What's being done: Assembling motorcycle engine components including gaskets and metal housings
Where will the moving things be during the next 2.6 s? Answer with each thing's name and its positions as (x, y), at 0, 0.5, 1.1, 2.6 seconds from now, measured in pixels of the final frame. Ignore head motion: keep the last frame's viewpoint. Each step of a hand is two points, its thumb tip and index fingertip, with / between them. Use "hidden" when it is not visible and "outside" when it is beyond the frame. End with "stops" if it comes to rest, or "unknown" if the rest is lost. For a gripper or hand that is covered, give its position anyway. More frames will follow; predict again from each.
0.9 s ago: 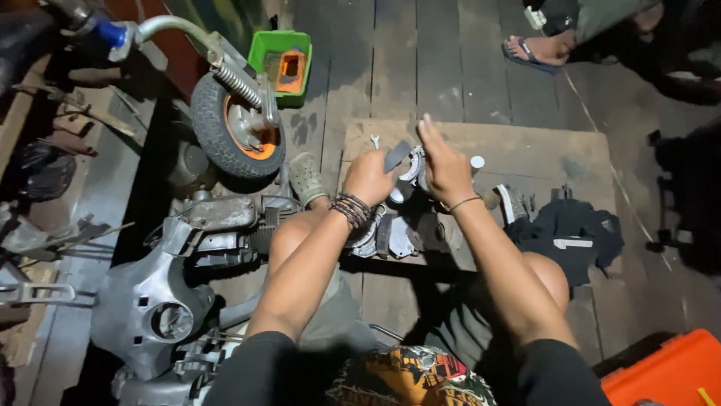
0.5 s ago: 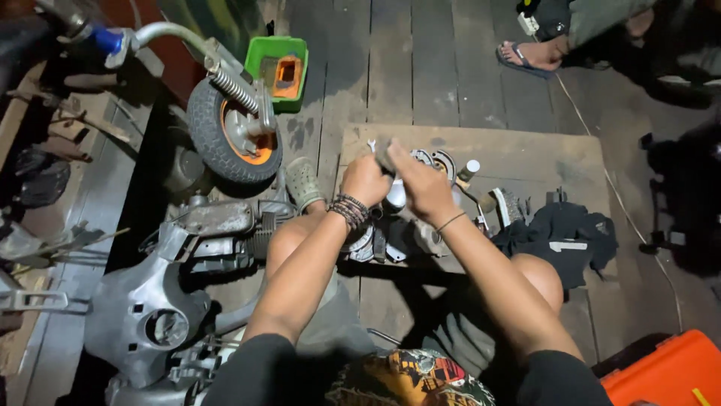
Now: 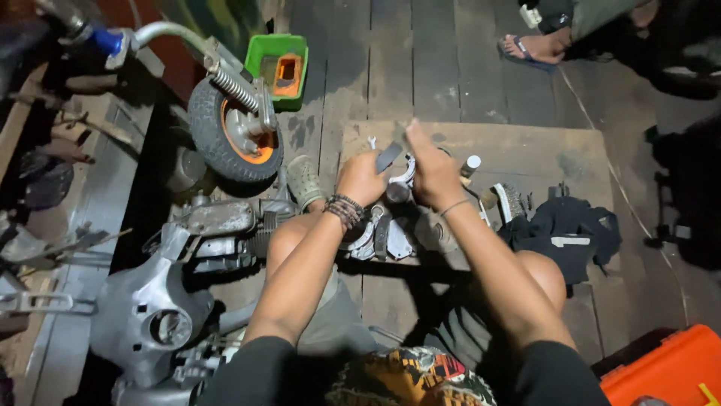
right hand: (415, 160)/(400, 136) (419, 160)/(406, 133) (422, 154)/(412, 123) (426, 163)/(416, 127)

